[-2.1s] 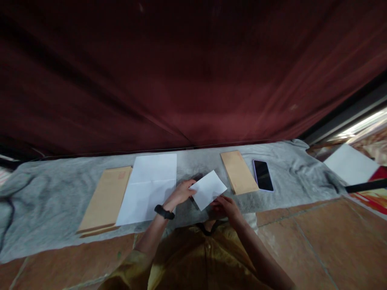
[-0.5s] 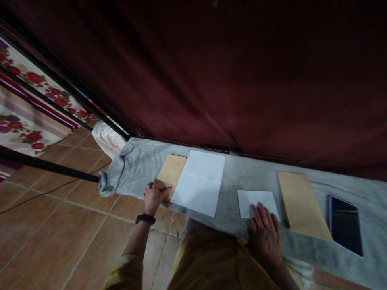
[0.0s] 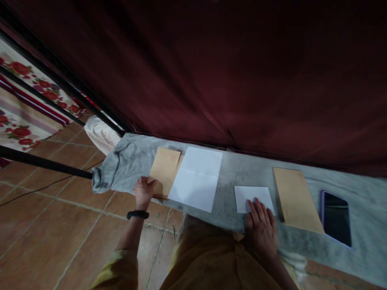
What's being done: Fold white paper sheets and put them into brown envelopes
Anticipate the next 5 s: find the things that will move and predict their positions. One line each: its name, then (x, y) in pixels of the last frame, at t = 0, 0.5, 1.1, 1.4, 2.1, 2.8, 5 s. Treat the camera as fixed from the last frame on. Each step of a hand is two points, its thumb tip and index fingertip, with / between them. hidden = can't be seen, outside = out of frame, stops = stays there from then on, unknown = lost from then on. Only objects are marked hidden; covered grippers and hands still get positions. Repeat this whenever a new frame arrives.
brown envelope: (164, 172) (150, 166) (207, 185) (209, 190) (208, 194) (208, 196) (218, 203)
left hand: (156, 181)/(150, 181) (148, 179)/(141, 185) (213, 199)/(213, 199) (213, 202)/(213, 201) (219, 208)/(217, 206) (214, 215)/(223, 187) (222, 212)/(245, 206)
right hand: (251, 217)/(249, 202) (252, 217)/(250, 202) (237, 209)/(233, 200) (232, 205)/(228, 201) (228, 203)/(224, 204) (230, 206)/(226, 206) unknown

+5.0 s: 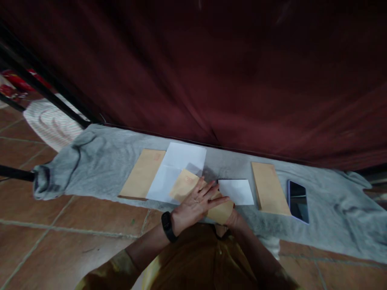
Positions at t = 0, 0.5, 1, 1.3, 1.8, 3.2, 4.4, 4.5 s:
folded white paper: (236, 192) (236, 192) (236, 192) (236, 192) (232, 191) (231, 197) (218, 192) (217, 191)
brown envelope: (201, 197) (201, 199) (198, 195) (192, 193) (188, 188) stops
left hand: (205, 207)/(228, 197) (194, 208)/(214, 189) (188, 207)/(207, 183) (183, 205)/(198, 179) (181, 202)/(194, 175) (186, 205)/(195, 175) stops

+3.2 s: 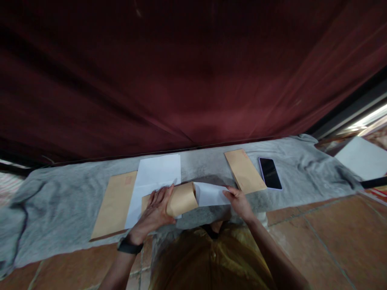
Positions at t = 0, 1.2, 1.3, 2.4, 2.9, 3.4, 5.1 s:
folded white paper: (212, 194) (202, 193) (200, 193) hidden hidden hidden hidden
brown envelope: (171, 201) (172, 201) (172, 201) (175, 202) (175, 203) (175, 203) (203, 180)
left hand: (173, 219)/(172, 186) (173, 220)/(174, 187) (174, 219)/(175, 187) (175, 220)/(177, 187) (174, 221)/(179, 191) (175, 221)/(181, 195) (201, 206)/(204, 194)
right hand: (223, 191)/(221, 194) (206, 195)/(204, 199) (204, 196)/(201, 198) (201, 201)/(198, 203) (201, 200)/(201, 202) (204, 191)/(203, 192) (214, 202)/(211, 208)

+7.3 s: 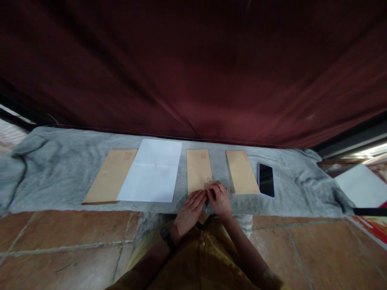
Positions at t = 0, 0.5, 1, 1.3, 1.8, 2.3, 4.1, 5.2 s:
brown envelope: (199, 171) (199, 171) (200, 171) (200, 172) (199, 170) (199, 170) (200, 171) (211, 168)
left hand: (198, 205)/(206, 197) (202, 206)/(206, 195) (201, 206)/(205, 194) (198, 207)/(200, 194) (196, 207)/(199, 195) (195, 207)/(198, 194) (193, 191)/(188, 180) (202, 189)/(202, 191)
right hand: (210, 191)/(208, 190) (207, 198)/(203, 192) (207, 204)/(202, 193) (207, 203)/(202, 194) (206, 204)/(200, 195) (209, 204)/(204, 193) (204, 205)/(208, 190) (219, 184)/(200, 180)

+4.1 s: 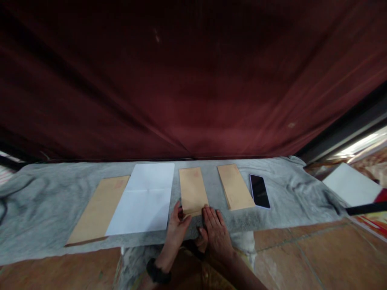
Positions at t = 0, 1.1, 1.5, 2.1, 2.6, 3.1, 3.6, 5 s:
brown envelope: (193, 190) (203, 186) (197, 188) stops
left hand: (189, 213)/(183, 202) (196, 210)/(197, 212) (193, 208)/(191, 211) (186, 213)/(184, 207) (197, 232)/(198, 215) (201, 228)/(202, 213) (198, 226)/(202, 213) (206, 195)/(207, 182)
right hand: (201, 228)/(203, 210) (213, 201)/(194, 199) (206, 215)/(194, 213) (199, 226)/(195, 211) (201, 227)/(197, 212) (205, 217)/(201, 205) (200, 191)/(197, 182) (209, 218)/(205, 204)

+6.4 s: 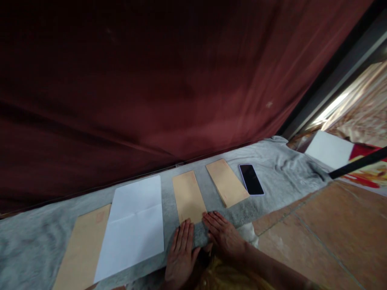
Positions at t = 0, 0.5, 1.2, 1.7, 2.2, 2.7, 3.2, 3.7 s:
left hand: (196, 244)/(194, 226) (196, 241)/(197, 224) (194, 245)/(190, 228) (194, 243)/(190, 226) (194, 243)/(190, 225) (197, 236)/(197, 219) (198, 235)/(197, 217) (198, 240)/(195, 222)
right hand: (209, 235)/(202, 221) (203, 242)/(197, 224) (208, 234)/(201, 221) (210, 221)/(205, 211) unknown

